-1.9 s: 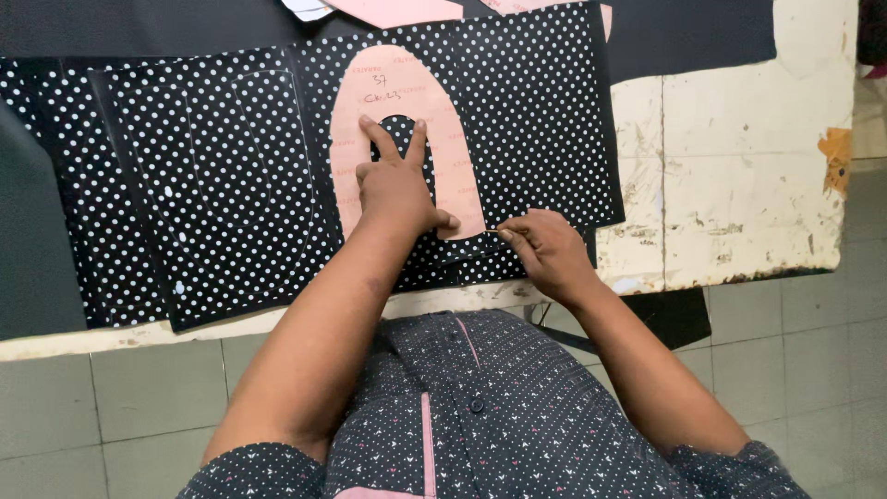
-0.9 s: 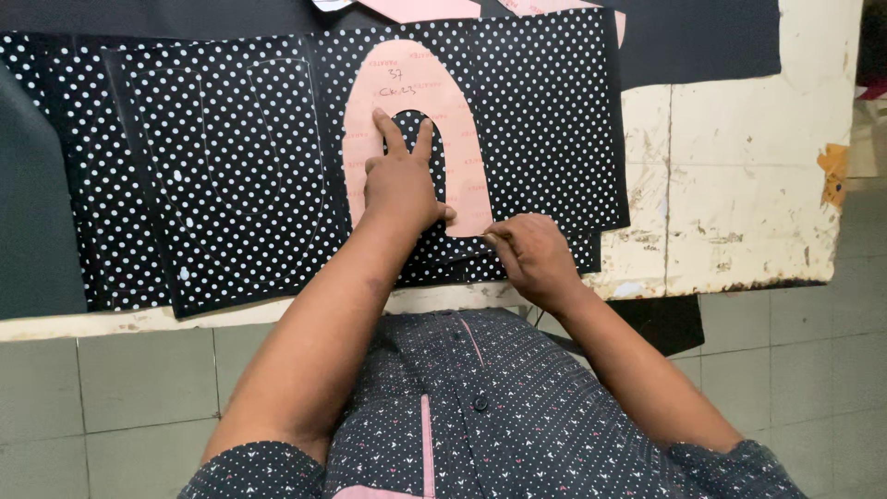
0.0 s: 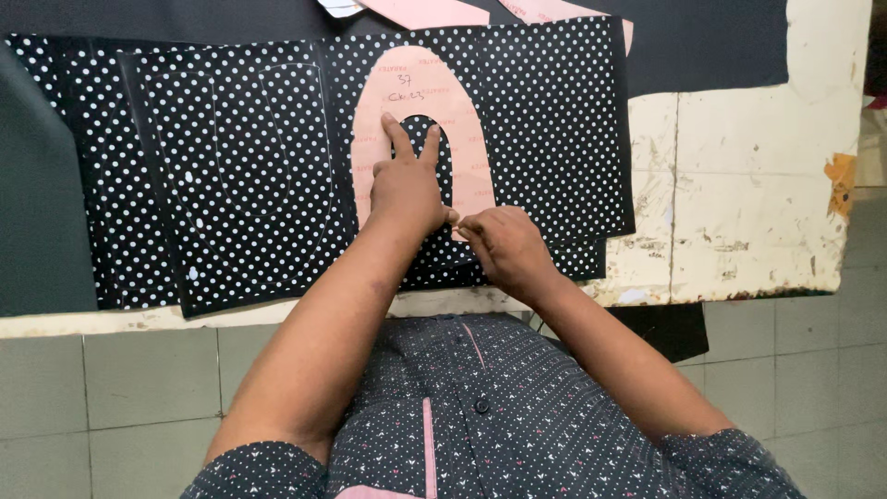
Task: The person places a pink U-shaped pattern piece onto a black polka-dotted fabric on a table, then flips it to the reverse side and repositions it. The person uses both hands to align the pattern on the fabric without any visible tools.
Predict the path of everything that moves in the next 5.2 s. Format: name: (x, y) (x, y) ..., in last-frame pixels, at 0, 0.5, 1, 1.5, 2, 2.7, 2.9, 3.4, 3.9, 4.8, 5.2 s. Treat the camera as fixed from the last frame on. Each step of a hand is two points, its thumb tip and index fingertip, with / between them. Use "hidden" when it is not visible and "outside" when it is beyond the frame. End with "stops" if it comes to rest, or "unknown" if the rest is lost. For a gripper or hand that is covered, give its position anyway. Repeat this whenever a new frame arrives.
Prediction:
thin gold marking pen: (457, 226) (463, 192) (460, 134) (413, 125) (424, 208) (434, 241) (436, 244) (430, 246) (397, 255) hidden hidden
left hand: (451, 223)/(433, 124) (390, 195)/(405, 126) (384, 195)/(400, 143) (394, 203)/(399, 167) (397, 198)/(402, 160) (413, 225)/(402, 142) (413, 224)/(402, 144) (414, 225)/(403, 145) (417, 222)/(406, 150) (396, 208)/(382, 166) (374, 207)/(362, 173)
right hand: (463, 234)/(467, 230) (466, 192)/(471, 189) (461, 121)/(466, 119) (409, 109)/(413, 107) (433, 217)/(433, 212) (447, 248)/(443, 242) (451, 251)/(446, 244) (442, 252)/(439, 245) (406, 265)/(402, 254) (537, 185)/(532, 172) (538, 190)/(538, 169)

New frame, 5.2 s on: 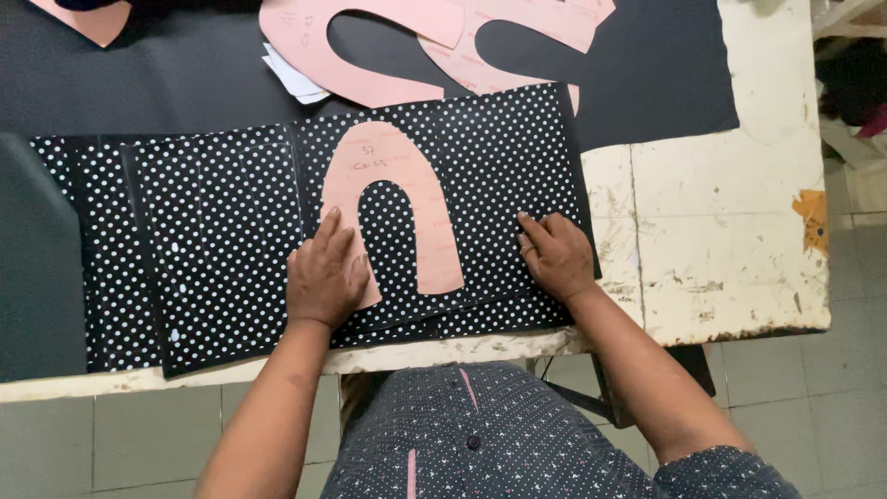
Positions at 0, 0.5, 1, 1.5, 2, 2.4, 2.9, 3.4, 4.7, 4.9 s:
pink U-shaped pattern piece marked 37: (377, 166) (377, 166) (377, 166) (377, 166) (377, 166) (377, 166) (356, 164) (544, 247) (512, 246) (513, 243)
thin gold marking pen: hidden hidden hidden hidden hidden hidden (516, 269) (599, 222) hidden hidden
left hand: (362, 259)/(351, 229) (349, 267)/(336, 240) (356, 268)/(342, 239) (361, 271)/(346, 243) (359, 265)/(345, 241) (354, 255)/(339, 232) (342, 246)/(286, 236) (416, 239)/(428, 225) (450, 264)/(433, 224) (453, 263)/(435, 224)
right hand: (521, 236)/(519, 217) (512, 245)/(512, 222) (516, 246)/(514, 223) (521, 247)/(520, 226) (521, 245)/(519, 223) (516, 271)/(512, 236) (511, 277)/(504, 240) (596, 196)/(562, 225) (549, 230)/(543, 206) (555, 228)/(545, 204)

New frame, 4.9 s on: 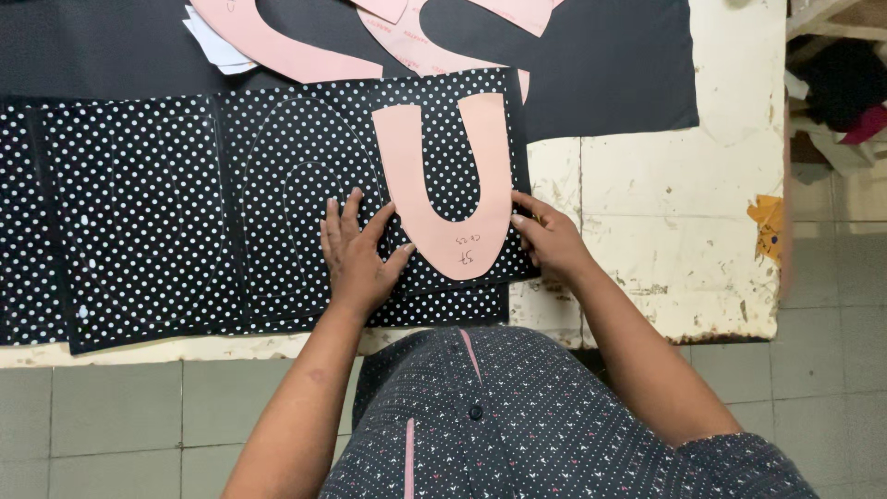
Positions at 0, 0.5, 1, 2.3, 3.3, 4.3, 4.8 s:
right hand: (516, 220)/(510, 195) (512, 224)/(513, 192) (509, 227)/(513, 192) (509, 229)/(512, 193) stops

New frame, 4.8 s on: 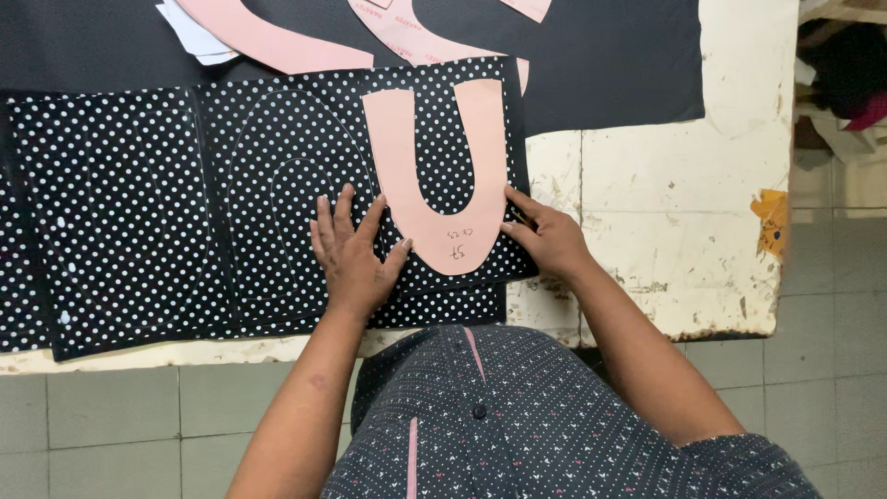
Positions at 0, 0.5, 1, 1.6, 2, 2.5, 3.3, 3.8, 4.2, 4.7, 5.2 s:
left hand: (409, 244)/(384, 201) (410, 245)/(385, 202) (409, 246)/(386, 204) (407, 251)/(386, 210) (407, 249)/(385, 208) (406, 248)/(385, 209) (407, 249)/(386, 208) (407, 248)/(386, 207) (407, 250)/(387, 208) (409, 247)/(390, 214) (400, 232)/(373, 164)

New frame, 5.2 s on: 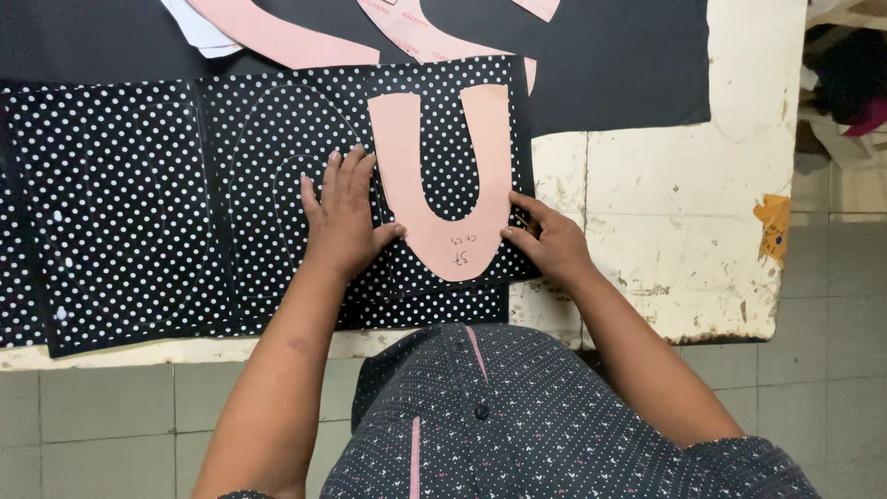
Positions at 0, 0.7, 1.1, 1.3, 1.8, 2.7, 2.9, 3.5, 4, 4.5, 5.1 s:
pink U-shaped pattern piece marked 37: (456, 234) (455, 239) (455, 246) (453, 246) (452, 249) (458, 255) (459, 253) (459, 254) (458, 253) (456, 245) (457, 243)
thin gold marking pen: (523, 218) (528, 176) (526, 178) (525, 178) (529, 183) (534, 186) (535, 186) (535, 183) (530, 243) stops
left hand: (401, 230)/(374, 161) (398, 242)/(391, 175) (397, 245)/(381, 176) (398, 246)/(380, 179) (397, 251)/(381, 186) (399, 252)/(385, 187) (401, 252)/(384, 186) (404, 247)/(378, 180) (424, 289)/(395, 222) (425, 278)/(386, 211) (427, 275)/(386, 211)
right hand: (503, 234)/(513, 196) (510, 194)/(520, 157) (503, 204)/(513, 156) (502, 205)/(514, 157) (504, 210)/(513, 162) (505, 217)/(512, 167) (506, 216)/(512, 166) (513, 217)/(517, 166) (505, 275)/(519, 220) (502, 262)/(515, 209) (501, 261)/(516, 209)

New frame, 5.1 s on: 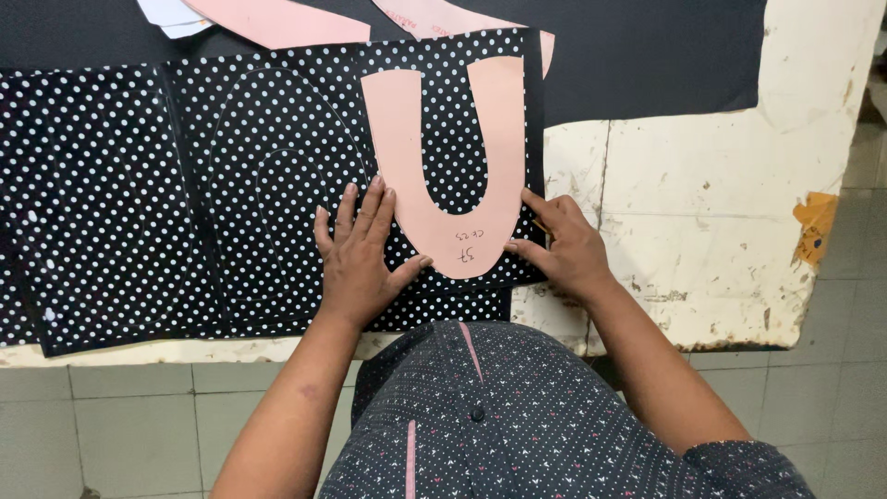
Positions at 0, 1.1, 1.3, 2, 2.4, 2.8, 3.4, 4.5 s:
thin gold marking pen: (539, 223) (528, 190) (529, 189) (529, 186) (492, 146) (472, 127) (472, 124) (530, 65)
left hand: (429, 262)/(387, 194) (430, 262)/(395, 194) (429, 262)/(395, 193) (426, 255)/(397, 193) (418, 230)/(408, 158) (416, 234)/(417, 135) (409, 232)/(420, 110) (423, 226)/(390, 116)
right hand: (508, 248)/(526, 192) (505, 208)/(528, 162) (504, 208)/(531, 159) (504, 209)/(526, 156) (491, 162)/(488, 133) (459, 140)/(456, 84) (461, 141)/(455, 86) (480, 111)/(534, 62)

